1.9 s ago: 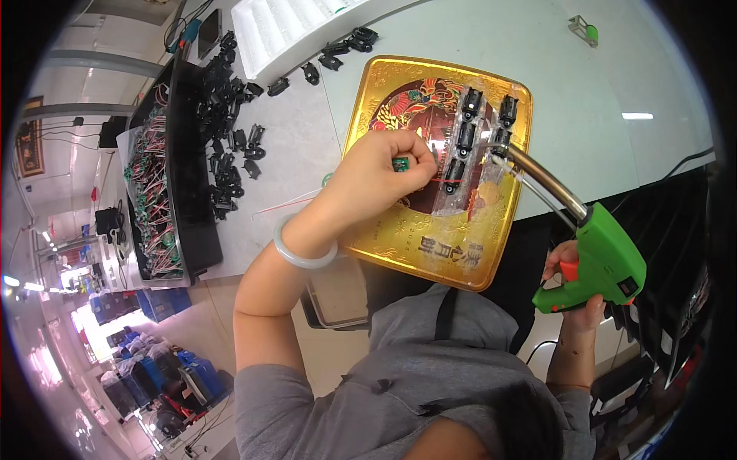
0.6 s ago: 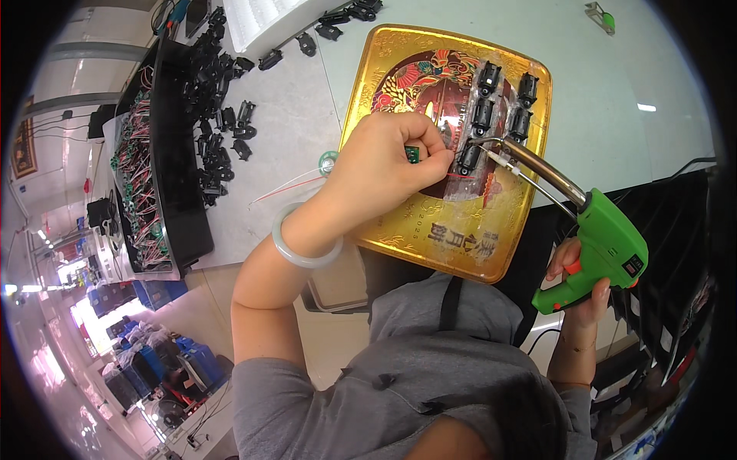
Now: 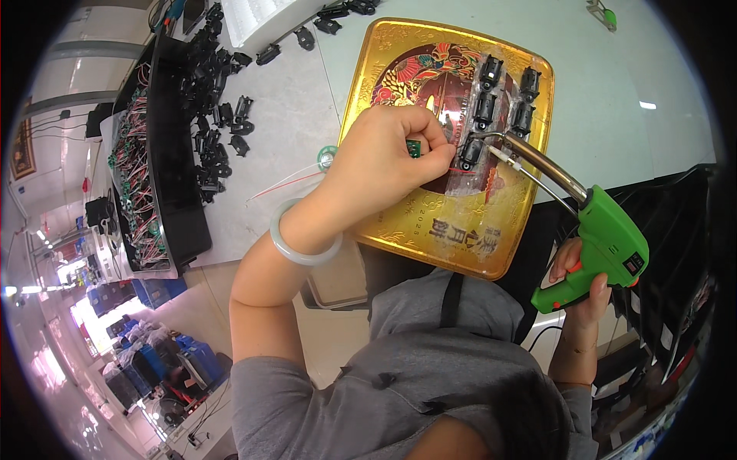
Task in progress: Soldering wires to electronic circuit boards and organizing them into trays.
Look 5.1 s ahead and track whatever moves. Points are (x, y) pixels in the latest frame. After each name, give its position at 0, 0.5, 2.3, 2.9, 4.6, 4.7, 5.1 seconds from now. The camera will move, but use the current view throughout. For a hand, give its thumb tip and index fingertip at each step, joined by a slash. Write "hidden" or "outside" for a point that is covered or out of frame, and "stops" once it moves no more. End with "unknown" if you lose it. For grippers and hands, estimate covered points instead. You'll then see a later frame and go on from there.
green soldering gun: (605, 227) (603, 230) (605, 206) (625, 221) (604, 215) stops
green circuit board with wires: (413, 148) (414, 147) hidden hidden (387, 151) stops
left hand: (445, 155)/(433, 158) (446, 153)/(435, 159) (426, 173)/(428, 167) (420, 174)/(425, 166) (430, 177)/(423, 175) unknown
right hand: (605, 280)/(570, 254) (605, 284)/(568, 263) (618, 272)/(557, 211) (626, 292)/(583, 228) (621, 269)/(576, 241) (622, 269)/(577, 240) (621, 269)/(576, 251)

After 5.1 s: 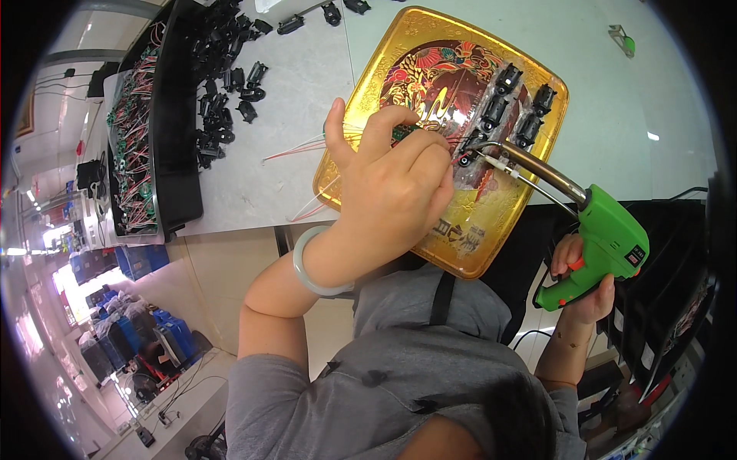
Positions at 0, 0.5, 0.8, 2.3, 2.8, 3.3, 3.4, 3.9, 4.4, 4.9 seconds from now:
green soldering gun: (605, 224) (603, 224) (602, 224) (606, 230) (604, 228) (602, 231) (607, 233) (622, 191) (604, 152) (605, 156)
left hand: (440, 164)/(452, 157) (440, 165)/(438, 163) unknown
right hand: (616, 278)/(574, 257) (614, 279)/(574, 249) (610, 278)/(573, 241) (622, 295)/(574, 246) (618, 292)/(570, 253) (616, 298)/(568, 259) (619, 299)/(570, 256) (640, 257)/(583, 191) (627, 213)/(573, 155) unknown

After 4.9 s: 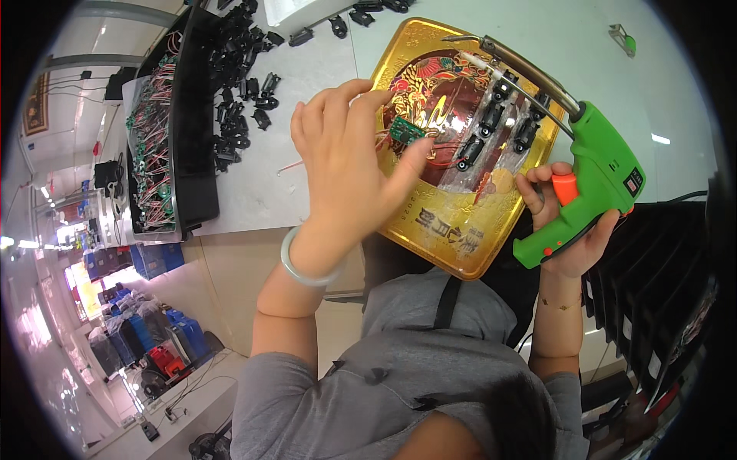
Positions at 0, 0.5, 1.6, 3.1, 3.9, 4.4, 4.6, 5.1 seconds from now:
green soldering gun: (599, 157) (600, 161) (626, 149) (635, 139) (654, 235) (647, 244) (641, 246) (633, 242)
green circuit board with wires: (405, 132) (255, 99) hidden hidden hidden hidden hidden hidden
green circuit board with wires: hidden hidden hidden outside (363, 108) (454, 94) (474, 103) (467, 118)
black plastic socket: (470, 153) (379, 107) hidden hidden hidden hidden hidden hidden
left hand: (421, 148)/(399, 122) (241, 112)/(269, 89) (249, 3)/outside outside (398, 111)/(388, 102) (478, 123)/(478, 122) (494, 127)/(490, 126) (502, 125)/(486, 129)

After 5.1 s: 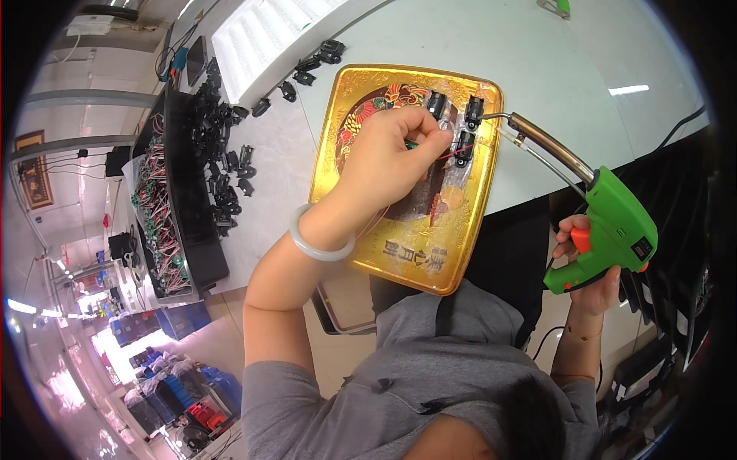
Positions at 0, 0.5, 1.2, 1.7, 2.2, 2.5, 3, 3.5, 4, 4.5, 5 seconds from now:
green soldering gun: (614, 212) (614, 208) (607, 206) (606, 202) (603, 202) (602, 203) (601, 207) (608, 148) (571, 114) (570, 113) (578, 134)
green circuit board with wires: (412, 145) (418, 151) (426, 160) (429, 162) (430, 162) (429, 163) (429, 163) (435, 161) (436, 161) (433, 161) hidden
left hand: (446, 141)/(434, 150) (451, 148)/(439, 147) (449, 147)/(440, 150) (450, 152)/(440, 156) (451, 152)/(440, 152) (448, 152)/(438, 152) (450, 151)/(439, 151) (453, 153)/(441, 151) (455, 153)/(443, 154) (455, 155)/(441, 150) (444, 187)/(439, 176)
right hand: (623, 272)/(577, 218) (626, 267)/(578, 225) (624, 266)/(577, 234) (625, 261)/(575, 231) (622, 258)/(574, 233) (618, 257)/(572, 238) (617, 261)/(572, 241) (631, 204)/(568, 157) (602, 164)/(540, 129) (600, 162)/(536, 130) (600, 186)/(547, 149)

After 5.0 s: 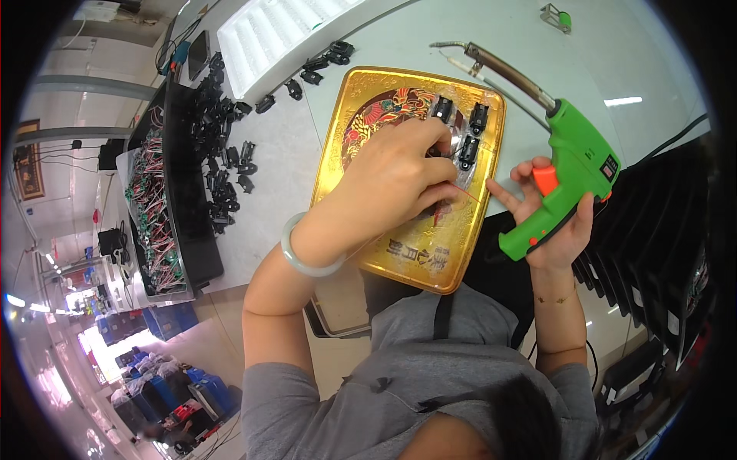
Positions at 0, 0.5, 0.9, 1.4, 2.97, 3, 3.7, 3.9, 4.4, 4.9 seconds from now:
green soldering gun: (577, 143) (563, 173) (616, 228) (602, 234) (589, 232) (589, 232) (609, 185) (585, 136) (560, 120) (553, 105)
gold tin lid: (408, 176) (405, 185) (402, 188) (402, 188) (402, 188) (402, 188) (402, 188) (402, 188) (402, 188) (394, 181)
green circuit board with wires: hidden hidden hidden (399, 163) (406, 166) (406, 167) (405, 165) (403, 165) (404, 169) (420, 189)
left hand: (448, 190)/(444, 178) (436, 205)/(442, 193) (434, 199)/(441, 190) (438, 191)/(434, 195) (439, 193)/(433, 197) (439, 193)/(433, 197) (440, 194)/(429, 195) (439, 193)/(428, 197) (436, 200)/(435, 199) (414, 199)/(402, 185)
right hand: (596, 192)/(547, 156) (576, 224)/(532, 182) (617, 284)/(577, 239) (607, 286)/(568, 251) (598, 276)/(563, 272) (598, 276)/(563, 272) (625, 239)/(572, 193) (605, 186)/(547, 151) (583, 167)/(529, 141) (577, 155)/(533, 128)

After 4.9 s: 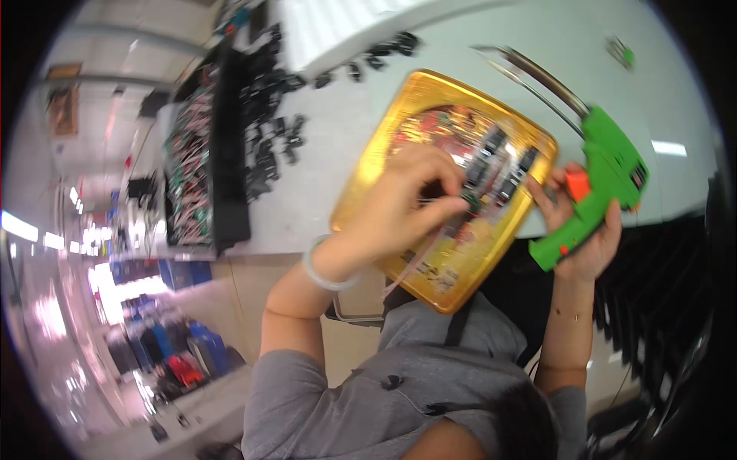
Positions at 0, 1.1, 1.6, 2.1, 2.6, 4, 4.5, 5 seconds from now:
green soldering gun: (608, 149) (613, 161) (616, 173) (609, 182) (612, 179) (576, 248) (633, 241) (625, 254)
green circuit board with wires: (470, 201) (177, 137) hidden hidden hidden hidden hidden hidden
green circuit board with wires: hidden hidden hidden outside outside (445, 282) (438, 146) (426, 141)
left hand: (463, 210)/(454, 194) (170, 146)/(171, 140) (214, 54)/(209, 50) outside outside (445, 295)/(465, 275) (459, 168)/(453, 166) (440, 165)/(439, 163)
right hand: (620, 203)/(585, 167) (620, 206)/(584, 172) (619, 225)/(589, 185) (614, 233)/(575, 193) (613, 233)/(579, 189) (490, 320)/(514, 253) (569, 285)/(592, 233) (568, 300)/(584, 251)

